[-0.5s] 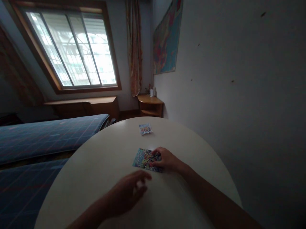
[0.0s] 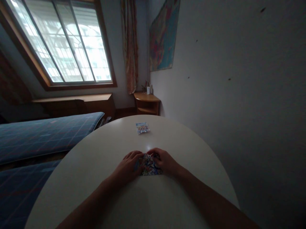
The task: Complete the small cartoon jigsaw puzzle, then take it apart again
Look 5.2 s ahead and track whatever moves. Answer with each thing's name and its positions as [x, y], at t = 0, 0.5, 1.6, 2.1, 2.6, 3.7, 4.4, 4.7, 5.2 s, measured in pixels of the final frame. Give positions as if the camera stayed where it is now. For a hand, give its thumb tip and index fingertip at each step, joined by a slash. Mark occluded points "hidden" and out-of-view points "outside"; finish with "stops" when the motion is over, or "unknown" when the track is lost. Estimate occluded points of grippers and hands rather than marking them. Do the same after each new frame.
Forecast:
small cartoon jigsaw puzzle: [148, 164] [147, 166] [146, 168] [143, 168] [143, 169] [142, 169] [145, 169] [146, 169] [144, 167]
left hand: [143, 167]/[145, 156] [141, 170]/[144, 158] [143, 158]/[144, 156] [140, 161]/[136, 157] [141, 161]/[140, 158] [141, 156]/[142, 154] [144, 157]/[145, 154] [142, 155]/[144, 155] [140, 161]/[140, 151]
right hand: [154, 159]/[147, 154] [156, 158]/[149, 153] [154, 153]/[151, 149] [150, 161]/[148, 155] [150, 156]/[150, 155] [143, 161]/[144, 158] [148, 155]/[146, 154] [149, 155]/[148, 155] [147, 157]/[146, 155]

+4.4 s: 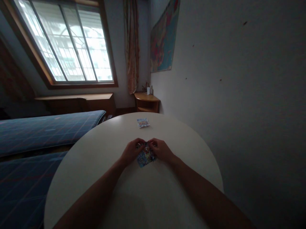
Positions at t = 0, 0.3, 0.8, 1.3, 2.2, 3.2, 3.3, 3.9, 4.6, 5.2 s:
left hand: [145, 146]/[146, 144] [143, 145]/[145, 144] [141, 149]/[141, 142] [145, 145]/[143, 140] [144, 144]/[144, 143] [141, 148]/[140, 150] [142, 145]/[141, 148] [143, 144]/[142, 147] [142, 140]/[141, 145] [143, 143]/[143, 147]

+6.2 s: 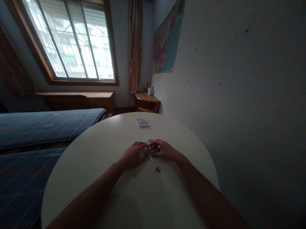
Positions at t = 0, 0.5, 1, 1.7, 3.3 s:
left hand: [147, 156]/[149, 148] [146, 153]/[149, 150] [146, 154]/[149, 146] [145, 151]/[147, 145] [135, 151]/[135, 146]
right hand: [152, 156]/[149, 147] [151, 154]/[150, 150] [147, 157]/[147, 142] [144, 153]/[143, 142] [151, 164]/[147, 149]

